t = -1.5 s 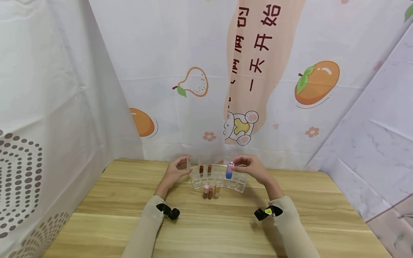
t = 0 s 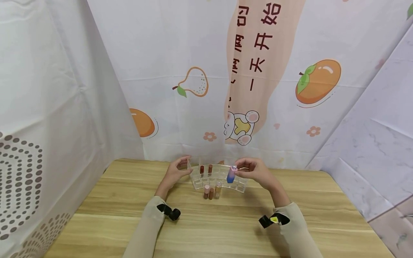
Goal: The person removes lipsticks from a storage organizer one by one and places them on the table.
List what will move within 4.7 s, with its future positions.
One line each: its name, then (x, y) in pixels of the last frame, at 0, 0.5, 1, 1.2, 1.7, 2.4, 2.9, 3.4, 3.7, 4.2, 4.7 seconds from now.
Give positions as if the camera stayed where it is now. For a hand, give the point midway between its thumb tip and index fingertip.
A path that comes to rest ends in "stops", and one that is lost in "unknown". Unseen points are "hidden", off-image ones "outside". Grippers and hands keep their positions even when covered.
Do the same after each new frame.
pink and blue gradient lipstick: (232, 174) (232, 175) (232, 176) (233, 177) (232, 179) (228, 184) (227, 186) (226, 189) (226, 190) stops
right hand: (233, 172) (233, 173) (234, 174) (234, 175) (234, 177) (228, 182) (228, 183) (227, 186) (227, 188) stops

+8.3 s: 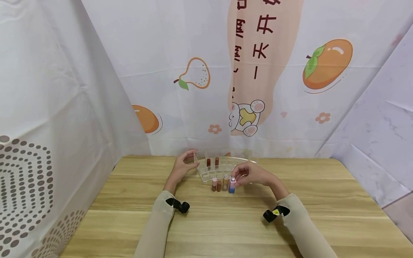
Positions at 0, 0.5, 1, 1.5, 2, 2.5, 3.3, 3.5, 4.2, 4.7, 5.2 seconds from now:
right hand: (233, 184) (233, 183) (232, 183) (233, 179) (232, 168) (230, 150) (222, 152) (221, 155) (217, 159) stops

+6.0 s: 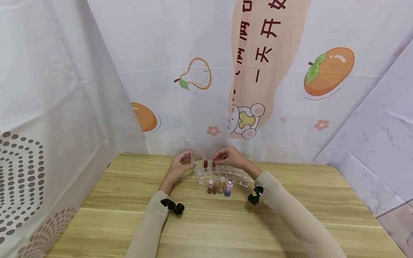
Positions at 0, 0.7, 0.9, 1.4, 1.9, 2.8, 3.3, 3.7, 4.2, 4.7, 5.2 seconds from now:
reddish-brown lipstick with clear cap: (214, 162) (214, 162) (215, 162) (215, 162) (216, 161) (225, 159) (233, 163) (236, 166) (239, 171) (240, 175) (239, 179)
right hand: (213, 163) (213, 163) (213, 163) (214, 161) (216, 160) (225, 157) (234, 160) (237, 164) (240, 169) (242, 173) (241, 177)

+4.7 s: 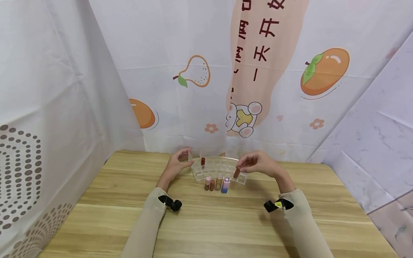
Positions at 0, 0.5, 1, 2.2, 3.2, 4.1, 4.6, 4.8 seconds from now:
reddish-brown lipstick with clear cap: (237, 173) (236, 176) (235, 180) (232, 184) stops
right hand: (239, 170) (237, 175) (236, 178) (233, 182) stops

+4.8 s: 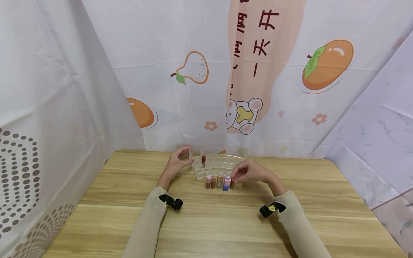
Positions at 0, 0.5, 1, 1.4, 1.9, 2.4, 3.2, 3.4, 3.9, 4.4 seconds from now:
right hand: (233, 183) (233, 183) (233, 183) (233, 183) (233, 182) (233, 182) (234, 177) (232, 173) (226, 163) (221, 156)

